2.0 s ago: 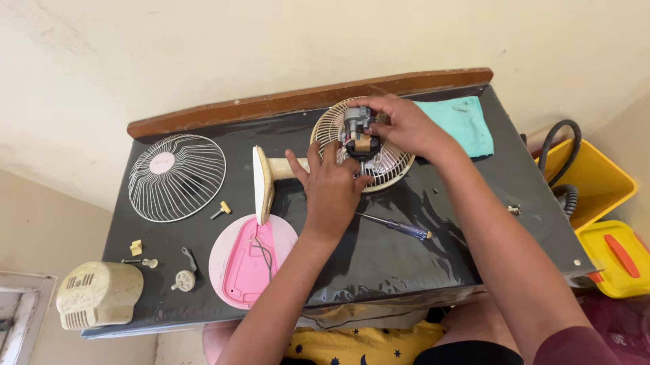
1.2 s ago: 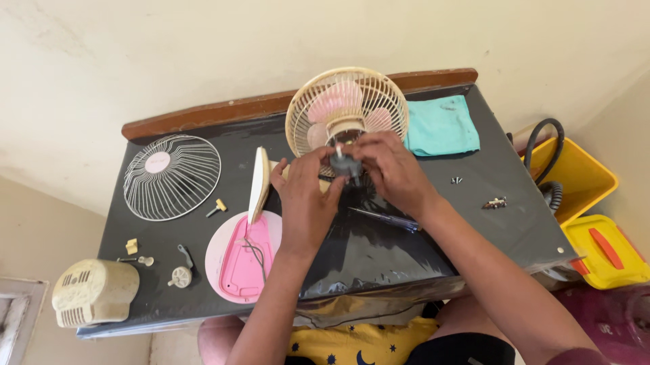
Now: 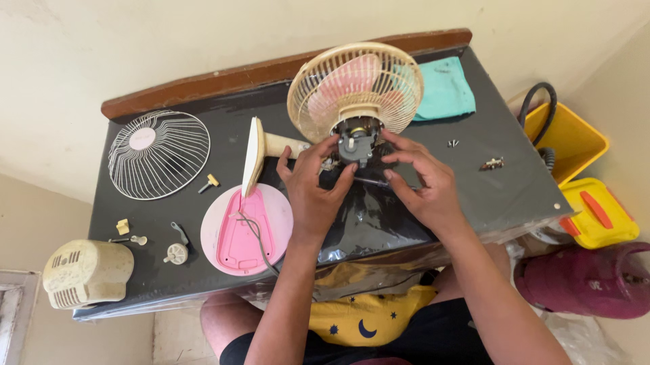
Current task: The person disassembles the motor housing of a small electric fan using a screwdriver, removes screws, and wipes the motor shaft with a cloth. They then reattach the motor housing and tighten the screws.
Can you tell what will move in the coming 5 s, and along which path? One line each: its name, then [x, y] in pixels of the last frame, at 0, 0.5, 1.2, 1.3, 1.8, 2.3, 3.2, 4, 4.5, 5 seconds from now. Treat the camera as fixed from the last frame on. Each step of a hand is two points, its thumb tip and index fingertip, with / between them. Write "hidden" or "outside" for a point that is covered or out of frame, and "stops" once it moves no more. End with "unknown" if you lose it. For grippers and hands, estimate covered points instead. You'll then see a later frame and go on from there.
small cream table fan with pink blades and exposed motor: [354, 107] [351, 114] [351, 118] [350, 120] [350, 120] [352, 121] [344, 121] [353, 129] [366, 140] [359, 141]
blue-handled screwdriver: [378, 184] [390, 188] [415, 176] [429, 180] [430, 142] [409, 133] [376, 140] [399, 155] [397, 164] [393, 178]
left hand: [356, 168]/[337, 140] [356, 168]/[333, 142] [357, 178]/[335, 152] [357, 179]/[334, 154] [357, 179]/[335, 154] [359, 180]/[337, 154] [355, 178]/[330, 151] [360, 188]/[341, 162] [359, 192]/[352, 167] [348, 187]/[344, 166]
right hand: [389, 174]/[388, 159] [398, 201]/[397, 180] [438, 186]/[436, 171] [457, 185]/[456, 172] [456, 135]/[454, 126] [422, 122]/[419, 113] [368, 139]/[371, 126] [398, 153]/[399, 144] [401, 157]/[400, 150] [403, 187]/[402, 175]

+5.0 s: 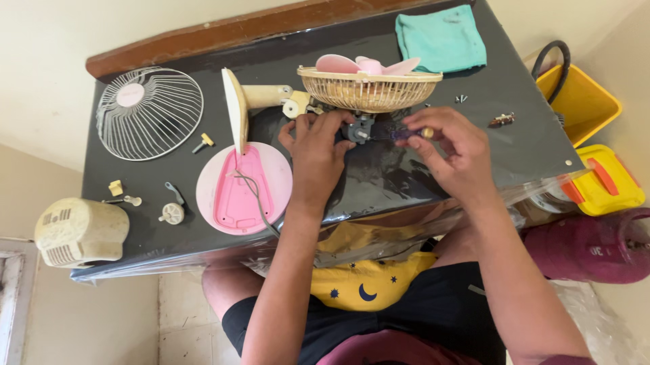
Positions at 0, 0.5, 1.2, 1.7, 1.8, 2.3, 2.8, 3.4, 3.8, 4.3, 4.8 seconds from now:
blue-handled screwdriver: [401, 134] [404, 148] [410, 155] [402, 157] stops
left hand: [353, 145]/[350, 120] [373, 176]/[369, 163] [406, 172]/[407, 147] [401, 175]/[407, 145] [400, 175]/[411, 147] [404, 167]/[403, 149] [403, 173]/[406, 150] [405, 171]/[410, 151] [407, 169]/[403, 155] stops
right hand: [413, 140]/[412, 126] [417, 159]/[423, 146] [429, 171]/[441, 160] [419, 178]/[432, 168] [418, 178]/[430, 170] [423, 179]/[433, 165] [431, 183]/[442, 171] [429, 180]/[437, 167] [425, 178]/[437, 166] [423, 191]/[443, 167] [427, 189]/[442, 166]

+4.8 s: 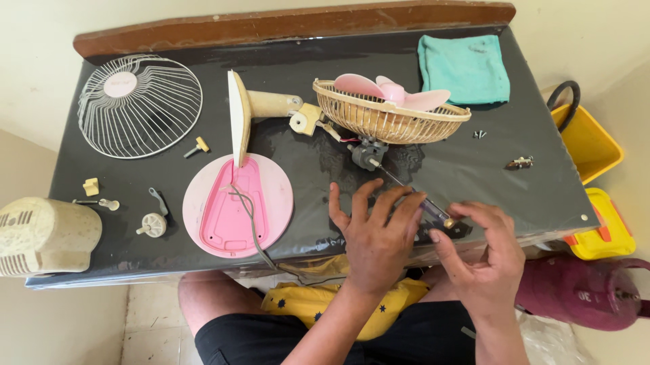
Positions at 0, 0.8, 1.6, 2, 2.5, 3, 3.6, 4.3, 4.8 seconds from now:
right hand: [438, 235]/[458, 214] [437, 229]/[439, 218] [441, 226]/[442, 213] [440, 216]/[449, 203] [442, 223]/[459, 197] [438, 224]/[444, 210] [439, 226]/[443, 210] [436, 224]/[449, 208] [436, 231]/[449, 212]

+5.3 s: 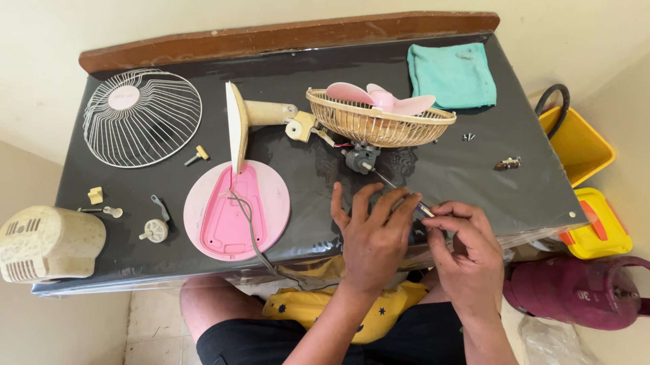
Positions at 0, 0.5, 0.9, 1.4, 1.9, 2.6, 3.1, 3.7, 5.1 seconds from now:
blue-handled screwdriver: [408, 197] [424, 205] [386, 209] [365, 205] [355, 202] stops
small metal screw: hidden hidden hidden hidden hidden hidden [418, 181] [442, 184] [451, 168]
left hand: [409, 212]/[415, 193] [411, 220]/[414, 199] [373, 223]/[378, 203] [359, 216]/[362, 199] [348, 169]/[345, 148] [348, 165]/[348, 149] [356, 172]/[360, 160] [427, 206]/[431, 186] [439, 184]/[443, 170]
right hand: [430, 229]/[429, 218] [451, 217]/[459, 206] [408, 219]/[412, 201] [389, 201]/[390, 187] [372, 175]/[378, 169] [374, 179]/[378, 170] [422, 185]/[426, 174] [447, 189]/[451, 178] [457, 176]/[457, 164]

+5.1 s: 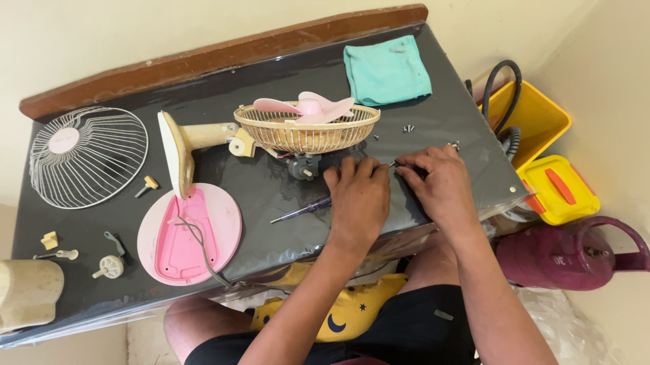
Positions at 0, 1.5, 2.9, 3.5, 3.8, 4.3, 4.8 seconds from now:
blue-handled screwdriver: [311, 208] [340, 203] [343, 194] [340, 195] [344, 193] [337, 196] [338, 192]
left hand: [383, 180]/[386, 166] [323, 225]/[322, 199] [330, 209]/[325, 184] [330, 210]/[330, 185] [326, 213]/[332, 184] [331, 206]/[330, 189] [332, 201]/[327, 191]
right hand: [401, 171]/[400, 159] [364, 230]/[369, 212] [355, 216]/[357, 203] [349, 213]/[358, 201] [352, 222]/[366, 198] [346, 218]/[348, 207] [344, 214]/[345, 205]

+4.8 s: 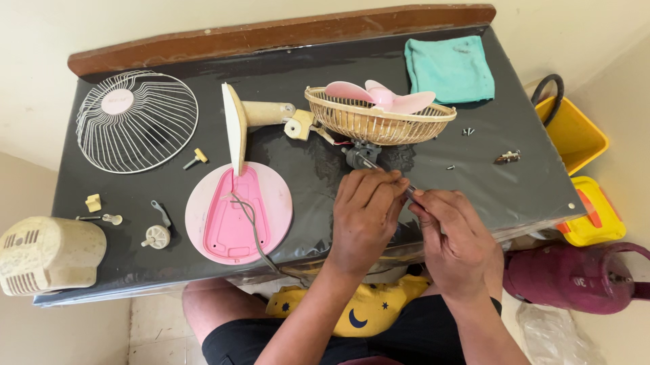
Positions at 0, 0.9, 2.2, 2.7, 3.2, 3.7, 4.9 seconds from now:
blue-handled screwdriver: [400, 184] [399, 185] [402, 183] [405, 179] [405, 176] [409, 178] [380, 208]
left hand: [403, 190]/[403, 180] [403, 200]/[411, 178] [398, 195]/[405, 174] [398, 193]/[405, 168] [400, 186]/[406, 165] [401, 188]/[407, 166] [375, 200]/[372, 183]
right hand: [414, 206]/[420, 196] [417, 207]/[422, 198] [419, 205]/[427, 190] [420, 205]/[422, 197] [428, 203]/[431, 191] [432, 197]/[431, 189] [417, 203]/[415, 181]

